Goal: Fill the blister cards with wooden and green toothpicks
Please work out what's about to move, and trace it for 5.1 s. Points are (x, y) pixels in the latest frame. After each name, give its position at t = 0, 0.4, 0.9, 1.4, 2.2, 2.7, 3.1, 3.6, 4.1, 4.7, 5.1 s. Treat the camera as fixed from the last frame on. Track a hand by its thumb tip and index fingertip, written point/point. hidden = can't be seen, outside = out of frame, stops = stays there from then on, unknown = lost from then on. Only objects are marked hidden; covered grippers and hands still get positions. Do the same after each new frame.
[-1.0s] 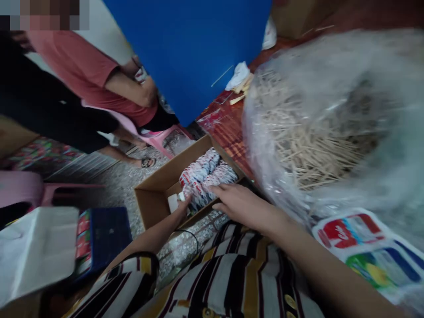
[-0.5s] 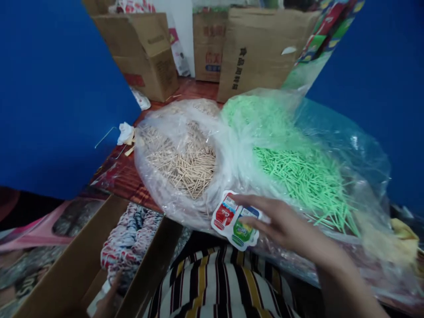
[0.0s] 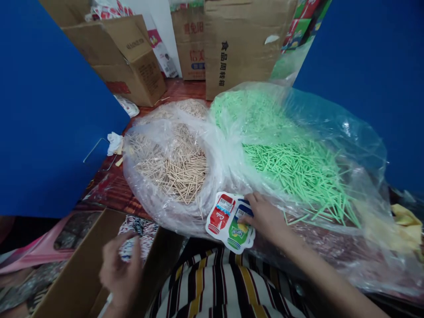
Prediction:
red and green twin blister card: (231, 222) (240, 214) (238, 215) (220, 216) (212, 215) (215, 218) (223, 215) (237, 212) (248, 216) (249, 211) (252, 213)
bunch of wooden toothpicks: hidden hidden hidden hidden hidden (193, 162) (216, 166) (239, 171) (240, 190) hidden hidden
right hand: (242, 214)/(246, 204) (252, 202)/(250, 206) (240, 194)/(244, 201) (204, 171)/(207, 178) (192, 162)/(195, 164) (186, 161)/(191, 167) (212, 161)/(212, 168) (236, 171)/(232, 176) (244, 183)/(237, 173) (249, 203)/(243, 193) (251, 203)/(249, 191)

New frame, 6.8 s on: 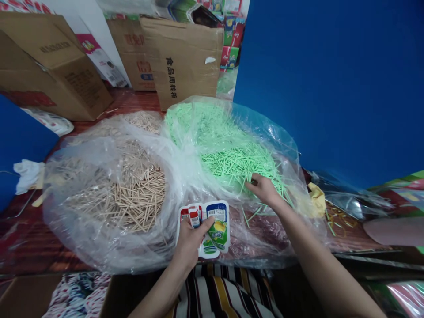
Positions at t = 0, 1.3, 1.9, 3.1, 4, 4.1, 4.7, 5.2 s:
red and green twin blister card: (207, 223) (207, 225) (219, 224) (216, 228) stops
bunch of green toothpicks: hidden hidden (250, 185) (239, 195) (233, 196) (233, 197) (239, 201) (241, 203)
left hand: (216, 217)/(214, 215) (213, 218)/(211, 216) (224, 221)/(222, 219) (222, 221)/(220, 216) (225, 224)/(222, 217) (225, 224)/(222, 215) (225, 223)/(221, 214) (222, 221)/(219, 215)

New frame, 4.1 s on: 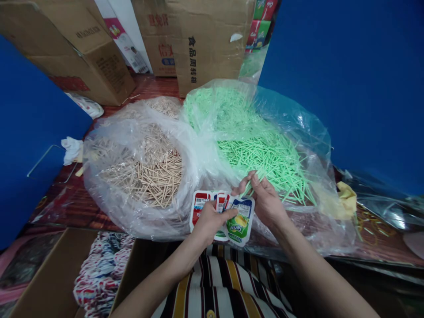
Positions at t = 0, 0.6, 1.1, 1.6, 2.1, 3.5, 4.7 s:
red and green twin blister card: (233, 216) (232, 215) (231, 215) (230, 213) (229, 211) (233, 202) (266, 220)
bunch of green toothpicks: (252, 184) (259, 188) (261, 190) (250, 188) (245, 193) hidden hidden
left hand: (241, 210)/(237, 202) (241, 209)/(236, 201) (238, 207)/(234, 201) (239, 206)/(235, 203) (237, 205)/(234, 201) (229, 204)/(226, 200) (258, 215)/(259, 221)
right hand: (253, 175)/(250, 180) (260, 186)/(254, 188) (259, 187)/(254, 189) (244, 191)/(237, 188) (245, 205)/(243, 187) (239, 208)/(238, 199) (276, 221)/(278, 205)

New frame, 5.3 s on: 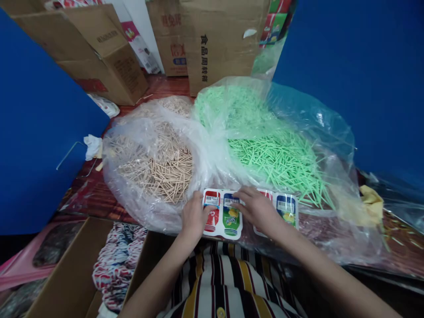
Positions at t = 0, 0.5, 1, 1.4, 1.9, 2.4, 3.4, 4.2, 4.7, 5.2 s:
red and green twin blister card: (221, 214) (220, 213) (219, 215) (218, 214) (210, 211) (204, 213) (199, 212) (199, 204) (200, 202) (185, 198)
bunch of wooden toothpicks: hidden hidden hidden hidden hidden hidden (180, 166) (188, 163) (189, 172) hidden
left hand: (211, 203)/(202, 199) (209, 206)/(203, 197) (207, 206)/(202, 199) (204, 203)/(204, 207) (208, 198)/(207, 204) (191, 202)/(193, 211) (187, 200)/(189, 205) (187, 193)/(189, 195) (190, 192)/(192, 193) (183, 191)/(185, 190)
right hand: (237, 202)/(235, 199) (226, 188)/(225, 193) unknown

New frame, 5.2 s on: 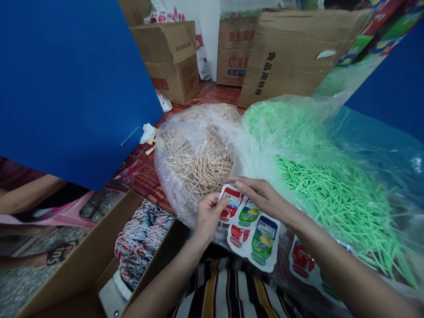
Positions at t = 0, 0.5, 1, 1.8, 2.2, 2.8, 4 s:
red and green twin blister card: (240, 208) (239, 211) (256, 217) (270, 220) (268, 220) (272, 227) (273, 228)
left hand: (230, 198)/(229, 198) (232, 199)/(231, 199) (254, 216)/(250, 211) (266, 220)/(262, 214) (273, 217)/(267, 214) (279, 219)/(271, 222) (280, 225)/(271, 224)
right hand: (239, 186)/(226, 181) (240, 208)/(232, 196) (258, 207)/(251, 203) (276, 209)/(271, 208) (284, 210)/(281, 215) (285, 219)/(285, 222) (338, 216)/(335, 216)

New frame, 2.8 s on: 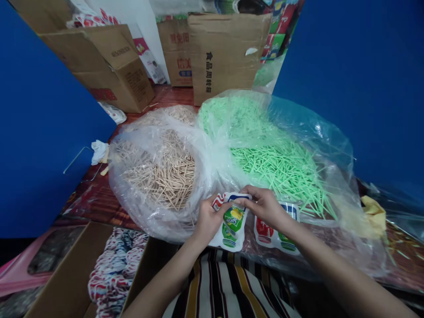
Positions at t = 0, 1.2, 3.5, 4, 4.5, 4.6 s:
bunch of green toothpicks: hidden hidden (275, 168) (259, 179) (246, 186) (243, 190)
right hand: (236, 200)/(239, 203) (281, 184)/(281, 184) (269, 168)/(265, 173) (258, 176)/(251, 179) (246, 186)/(239, 174) (247, 186)/(238, 176)

